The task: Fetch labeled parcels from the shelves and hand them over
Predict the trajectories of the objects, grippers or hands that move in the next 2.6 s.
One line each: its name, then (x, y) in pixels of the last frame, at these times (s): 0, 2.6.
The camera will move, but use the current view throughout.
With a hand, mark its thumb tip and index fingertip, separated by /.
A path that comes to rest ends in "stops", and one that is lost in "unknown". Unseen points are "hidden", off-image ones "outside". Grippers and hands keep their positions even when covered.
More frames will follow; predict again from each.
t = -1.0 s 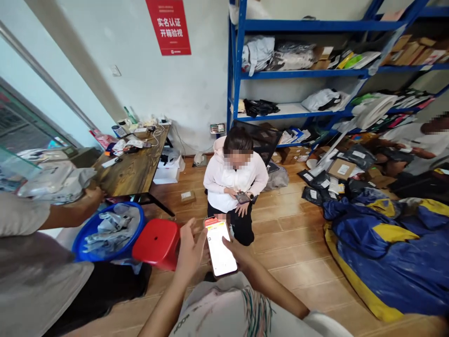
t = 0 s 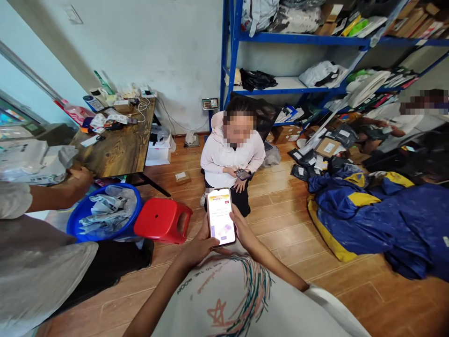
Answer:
smartphone: (221, 217) (224, 208)
left hand: (220, 243)/(209, 210) (217, 230)/(217, 201)
right hand: (229, 213)/(223, 203) (233, 205)/(226, 201)

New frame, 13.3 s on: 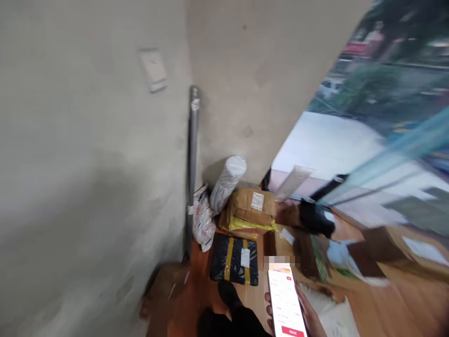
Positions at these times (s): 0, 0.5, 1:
smartphone: (286, 301) outside hidden
right hand: (293, 286)/(275, 289) outside unknown

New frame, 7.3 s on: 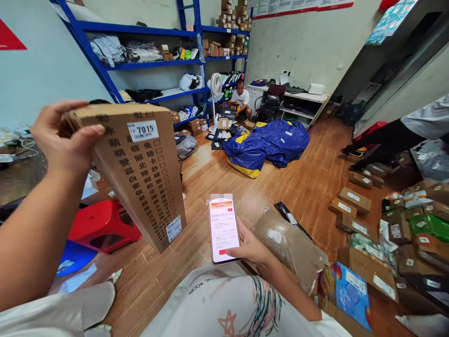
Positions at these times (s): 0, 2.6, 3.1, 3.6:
smartphone: (224, 228) (75, 164) (121, 153) (195, 146)
long printed cardboard box labeled 7015: (137, 173) (22, 177) hidden hidden
right hand: (227, 255)/(221, 217) (80, 155)/(82, 161) (127, 146)/(129, 150) (203, 141)/(201, 143)

